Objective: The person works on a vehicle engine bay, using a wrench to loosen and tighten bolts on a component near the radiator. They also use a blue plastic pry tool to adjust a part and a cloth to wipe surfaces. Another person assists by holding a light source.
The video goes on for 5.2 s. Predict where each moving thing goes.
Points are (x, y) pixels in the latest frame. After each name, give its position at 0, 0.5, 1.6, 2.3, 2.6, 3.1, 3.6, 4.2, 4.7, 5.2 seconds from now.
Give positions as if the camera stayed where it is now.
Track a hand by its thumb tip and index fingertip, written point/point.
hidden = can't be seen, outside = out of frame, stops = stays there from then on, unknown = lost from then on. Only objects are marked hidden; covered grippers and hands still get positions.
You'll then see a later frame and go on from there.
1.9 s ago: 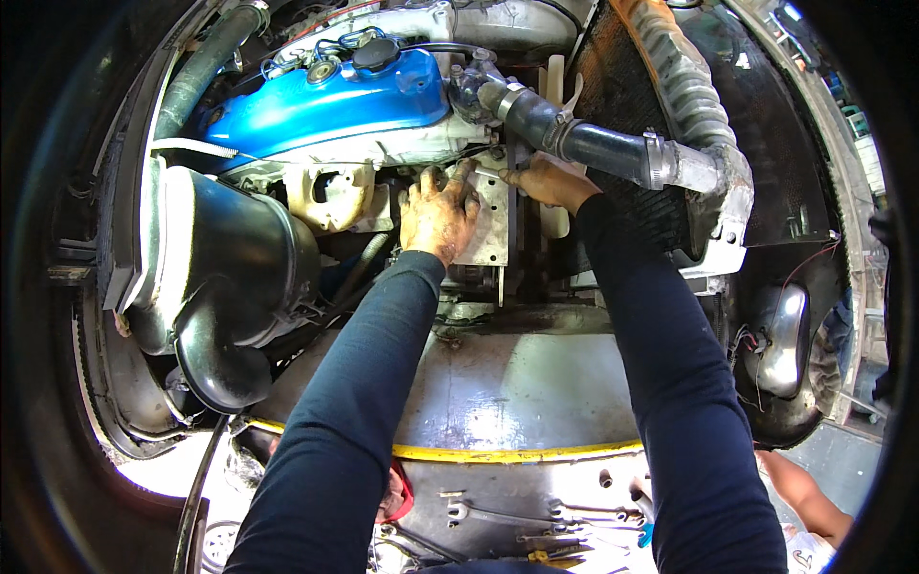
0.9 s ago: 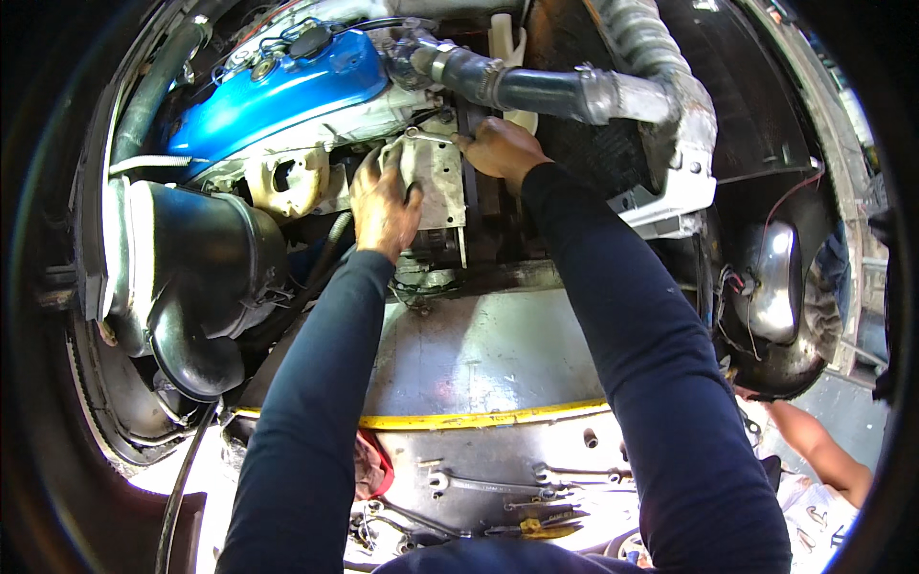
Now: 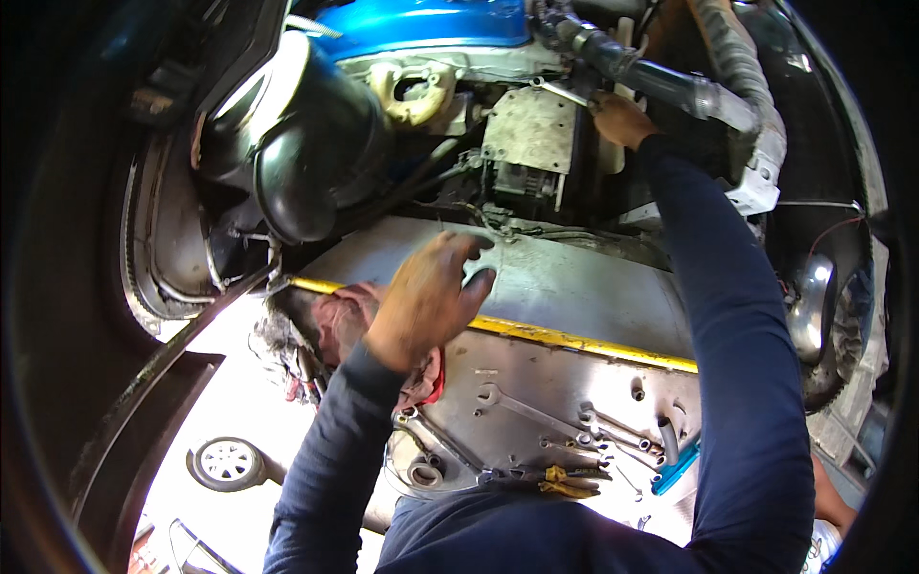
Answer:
long silver combination wrench: (570, 95) (641, 230) (499, 432) stops
shorter silver combination wrench: (629, 451) (629, 451) (629, 451) (629, 451) (629, 451) (628, 443) (604, 311) (564, 194) (542, 201) (534, 204)
left hand: (488, 275)/(482, 245) (386, 408)/(386, 391) (422, 387)/(424, 360) (476, 419)/(481, 394) (475, 423)/(480, 399) (518, 363)/(524, 338) (515, 240)/(509, 224) (524, 223)/(527, 206) (518, 216)/(513, 214) (521, 206)/(516, 207)
right hand: (592, 118)/(594, 113) (654, 277)/(662, 263) (675, 428)/(681, 418) (646, 439)/(651, 429) (633, 455)/(643, 441) (635, 460)/(642, 450) (681, 410)/(689, 383) (570, 205)/(564, 202) (552, 203)/(551, 197) (543, 204)/(549, 204)

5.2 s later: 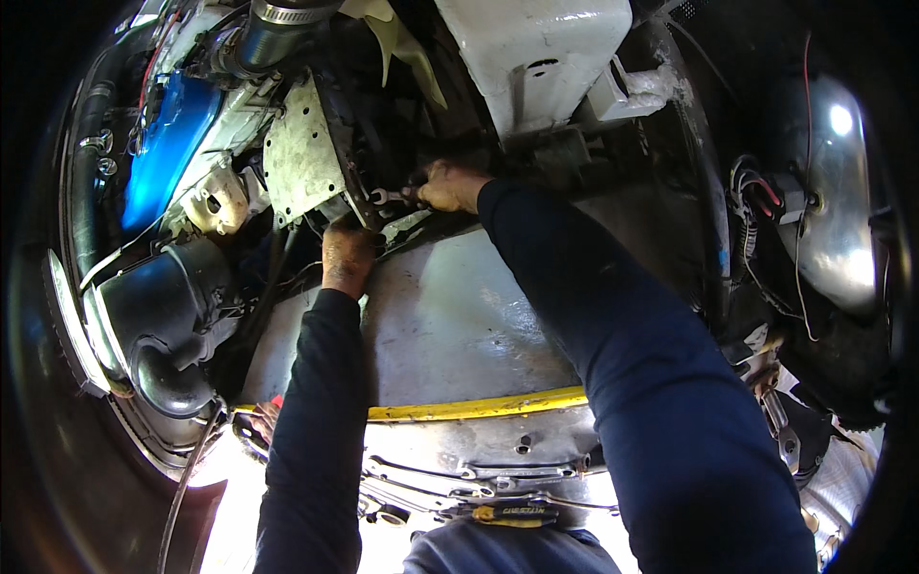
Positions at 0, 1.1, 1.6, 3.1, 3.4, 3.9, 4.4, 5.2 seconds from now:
left hand: (376, 217)/(376, 217) (405, 246)/(408, 242) (402, 221)/(398, 210) (389, 198)/(378, 215) stops
right hand: (403, 194)/(425, 178) (405, 205)/(409, 205) (409, 195)/(425, 189) (388, 195)/(418, 146) (396, 203)/(414, 182) (415, 207)/(424, 209) (429, 217)/(435, 211) (427, 195)/(426, 192)

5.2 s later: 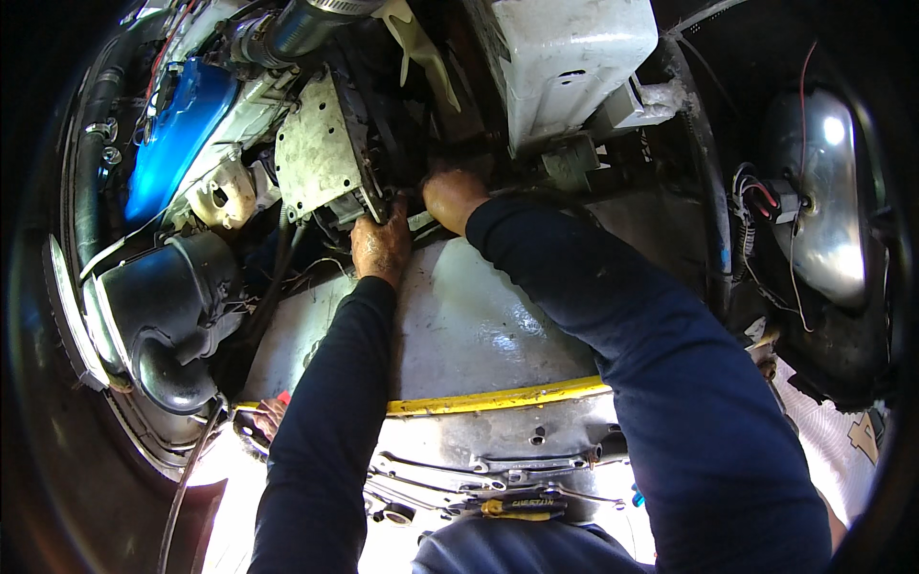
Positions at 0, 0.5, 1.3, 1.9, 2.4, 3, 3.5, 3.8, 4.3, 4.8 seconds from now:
shorter silver combination wrench: (414, 191) (412, 189) (411, 196) (422, 211) (428, 185) (414, 182) (412, 186) (417, 195) (421, 203) (411, 184)
right hand: (435, 195)/(432, 193) (434, 195)/(427, 188) (422, 195)/(424, 185) (444, 224)/(444, 223) (448, 202)/(449, 197) (425, 166)/(437, 164) (437, 186)/(431, 164) (444, 210)/(440, 202) (441, 217)/(446, 217) (430, 180)/(426, 169)

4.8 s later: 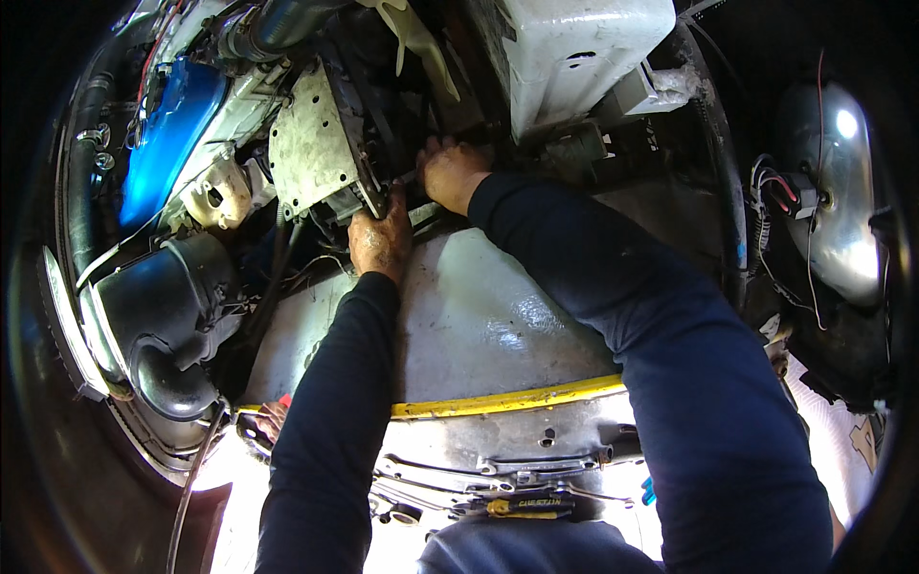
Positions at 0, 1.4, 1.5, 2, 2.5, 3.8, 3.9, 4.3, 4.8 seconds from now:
shorter silver combination wrench: (411, 177) (418, 200) (418, 199) (420, 183) (413, 179) (426, 205) (427, 205) (433, 185) (420, 179)
right hand: (430, 172)/(426, 161) (429, 218)/(435, 210) (430, 217)/(437, 210) (437, 190)/(438, 189) (436, 181)/(429, 165) (432, 224)/(445, 217) (433, 223)/(447, 217) (451, 202)/(449, 194) (445, 184)/(434, 164)

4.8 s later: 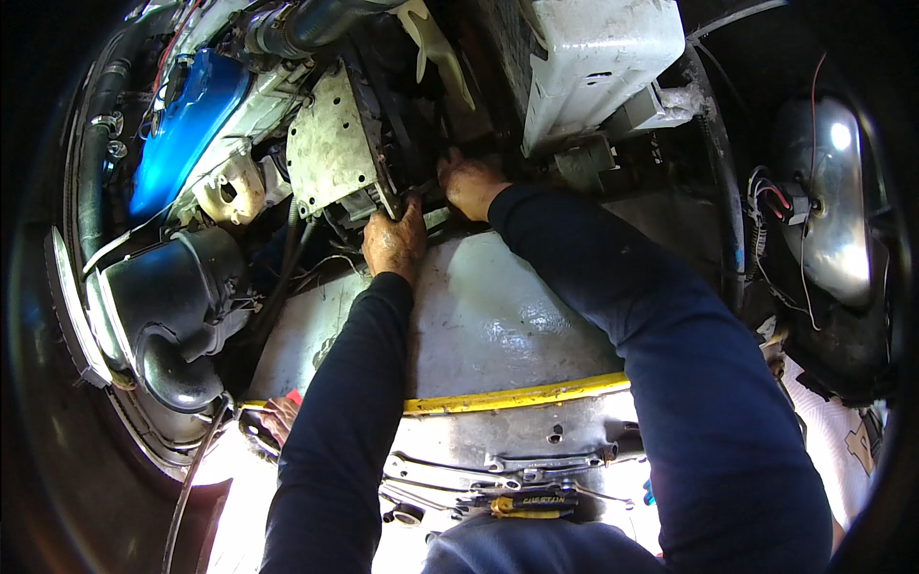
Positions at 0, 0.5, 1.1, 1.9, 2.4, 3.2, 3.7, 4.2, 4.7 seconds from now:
shorter silver combination wrench: (431, 185) (427, 187) (432, 204) (432, 187) (425, 188) (436, 210) (442, 187) (435, 181) (425, 190)
right hand: (455, 191)/(445, 171) (449, 199)/(447, 187) (437, 223)/(446, 217) (446, 193)/(448, 194) (439, 191)/(441, 176) (450, 225)/(456, 220) (462, 197)/(461, 189) (468, 193)/(453, 177) (437, 196)/(438, 185)

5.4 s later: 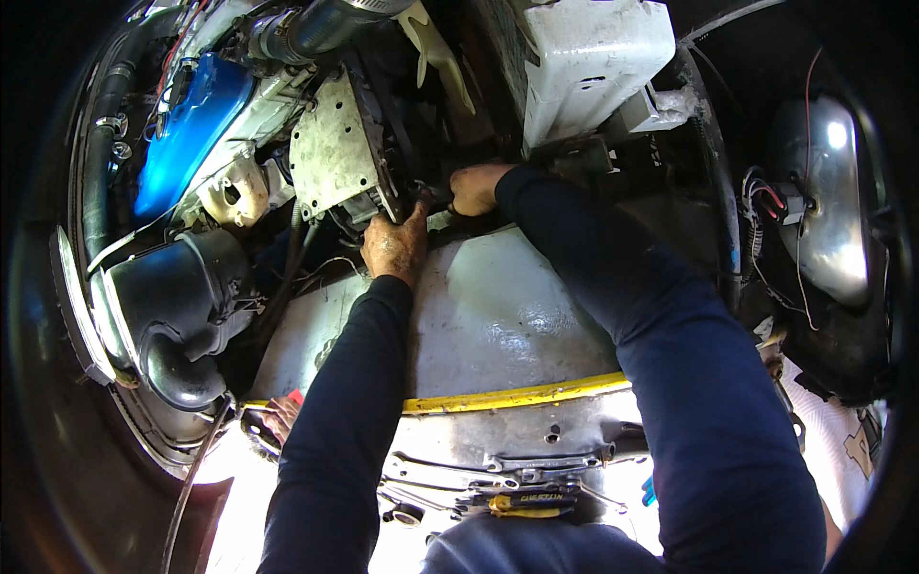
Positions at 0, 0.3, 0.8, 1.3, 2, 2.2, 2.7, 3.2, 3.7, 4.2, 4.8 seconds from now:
shorter silver combination wrench: (439, 194) (434, 187) (424, 191) (422, 194) (427, 200) (428, 197) (420, 185) (421, 180) (428, 190) (446, 188) hidden
left hand: (421, 198)/(393, 222) (419, 193)/(392, 213) (411, 198)/(389, 212) (411, 198)/(388, 213) (413, 201)/(390, 212) (414, 201)/(389, 214) (408, 195)/(386, 211) (407, 194)/(386, 212) (410, 195)/(388, 209) (403, 250)/(373, 239) (366, 424)/(340, 414)
right hand: (453, 201)/(456, 198) (458, 201)/(449, 184) (442, 211)/(445, 198) (434, 206)/(438, 200) (439, 217)/(445, 214) (440, 211)/(446, 209) (430, 186)/(432, 160) (429, 170)/(441, 155) (434, 180)/(446, 178) (442, 188)/(465, 180) (461, 173)/(488, 176)

